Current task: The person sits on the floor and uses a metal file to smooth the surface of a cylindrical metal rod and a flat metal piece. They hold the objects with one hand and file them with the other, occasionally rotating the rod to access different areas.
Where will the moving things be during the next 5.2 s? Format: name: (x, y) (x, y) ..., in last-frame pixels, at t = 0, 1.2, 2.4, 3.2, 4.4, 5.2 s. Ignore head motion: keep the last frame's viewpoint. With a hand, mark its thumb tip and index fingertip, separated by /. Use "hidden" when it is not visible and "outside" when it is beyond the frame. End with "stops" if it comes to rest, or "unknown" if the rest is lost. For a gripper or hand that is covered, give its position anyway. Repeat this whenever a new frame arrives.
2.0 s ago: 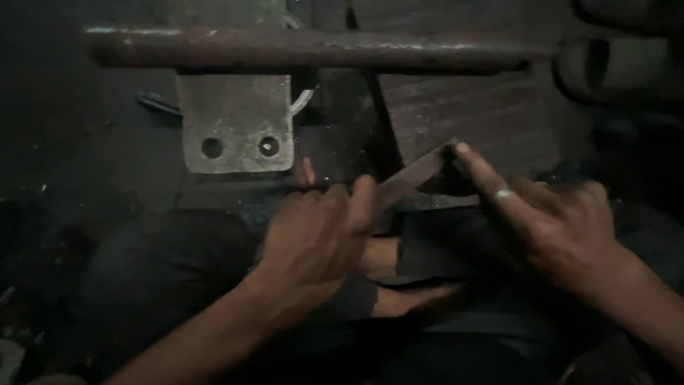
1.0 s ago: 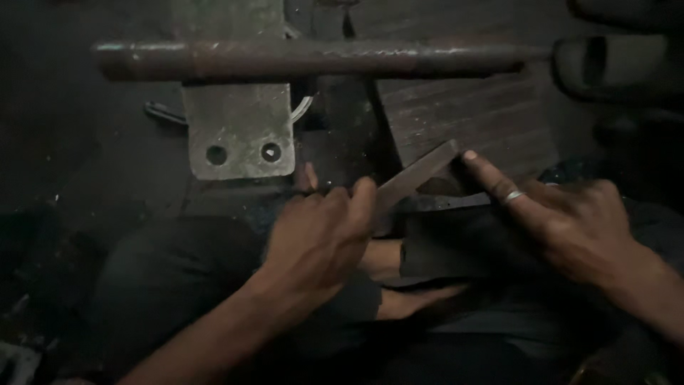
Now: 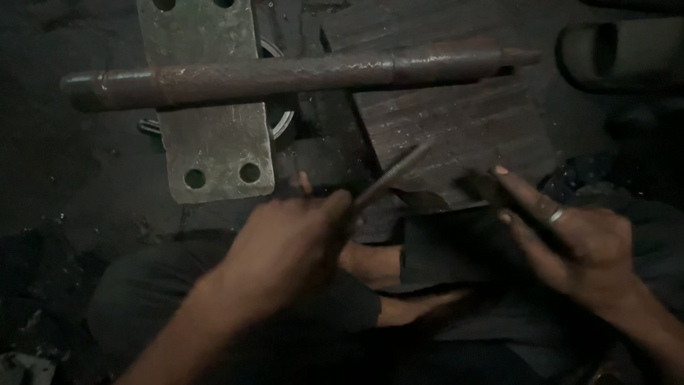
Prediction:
dark flat metal piece: (507, 203) (456, 180) (460, 178) (478, 177) (477, 177) (457, 180)
left hand: (343, 238)/(336, 227) (362, 214)/(343, 244) (366, 214)/(344, 246) stops
right hand: (507, 222)/(504, 183) (506, 187)/(456, 160) (498, 185)/(450, 145) (487, 198)/(470, 151) (492, 200)/(473, 155) (495, 208)/(458, 161)

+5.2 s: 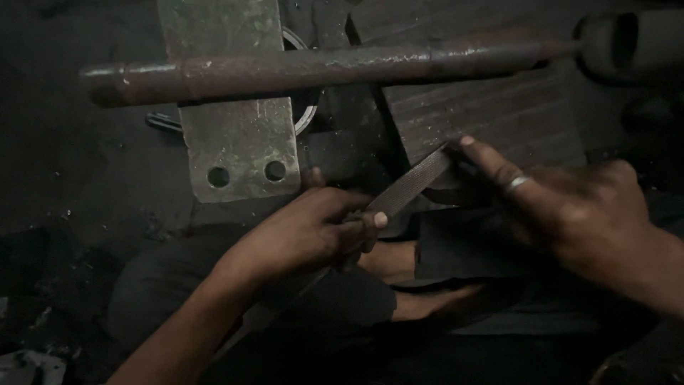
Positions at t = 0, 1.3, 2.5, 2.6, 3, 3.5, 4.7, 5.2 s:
dark flat metal piece: (479, 176) (492, 181) (472, 183) (477, 181) (469, 179) (461, 177) (550, 204) (566, 220)
left hand: (388, 217)/(368, 248) (390, 212)/(369, 244) (386, 211)/(373, 239) (384, 212)/(372, 237) (388, 212)/(374, 236) (389, 210)/(378, 227) (388, 228)/(365, 235) (360, 246)/(351, 226)
right hand: (518, 205)/(481, 157) (512, 212)/(491, 158) (535, 190)/(469, 166) (537, 189)/(471, 164) (532, 190)/(470, 161) (536, 191)/(465, 158) (555, 227)/(553, 182) (560, 238)/(571, 205)

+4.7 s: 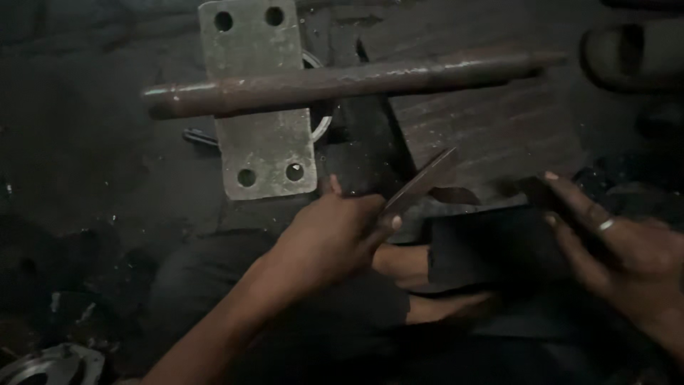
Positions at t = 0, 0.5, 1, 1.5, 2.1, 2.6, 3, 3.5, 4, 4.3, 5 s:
long flat metal file: (401, 198) (394, 190) (390, 209) stops
dark flat metal piece: (554, 203) (572, 219) (493, 202) (470, 181) (472, 182) (469, 184) (469, 186) (454, 187) (460, 180) (477, 182) (476, 187)
left hand: (394, 222)/(374, 230) (370, 241)/(362, 222) (384, 230)/(374, 254) (380, 229)/(369, 251) (382, 227)/(368, 255) (383, 227)/(366, 256) (382, 226)/(362, 257) (380, 223)/(367, 248) (382, 222)/(366, 253) (383, 224)/(363, 257) (381, 225)/(359, 261)
right hand: (560, 226)/(554, 182) (567, 238)/(576, 205) (502, 226)/(496, 178) (484, 206)/(468, 157) (487, 203)/(470, 159) (486, 203)/(465, 161) (495, 202)/(464, 166) (504, 186)/(446, 164) (525, 188)/(462, 164) (514, 193)/(476, 158) (516, 195)/(467, 166)

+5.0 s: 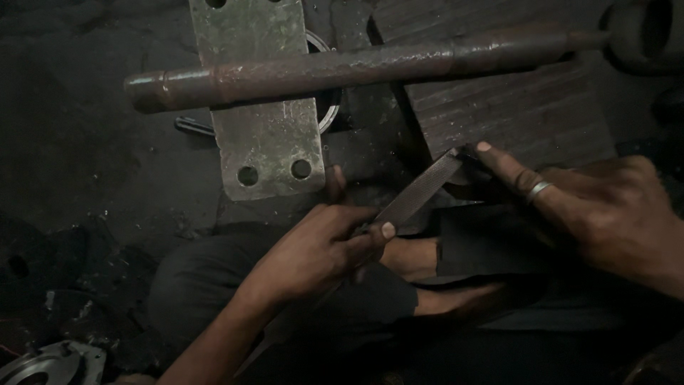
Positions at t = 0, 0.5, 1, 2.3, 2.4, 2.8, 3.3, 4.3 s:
dark flat metal piece: (492, 180) (467, 177) (498, 176) (493, 176) (487, 176) (487, 174) (476, 171) (474, 167)
left hand: (391, 227)/(367, 264) (391, 221)/(372, 256) (393, 223)/(378, 255) (394, 223)/(377, 257) (393, 222)/(377, 256) (392, 220)/(373, 257) (398, 216)/(377, 255) (389, 220)/(377, 252)
right hand: (535, 188)/(483, 158) (531, 180)/(463, 162) (532, 190)/(490, 153) (555, 178)/(487, 156) (558, 175)/(485, 157) (549, 174)/(480, 154) (548, 174)/(479, 155) (533, 172)/(477, 146)

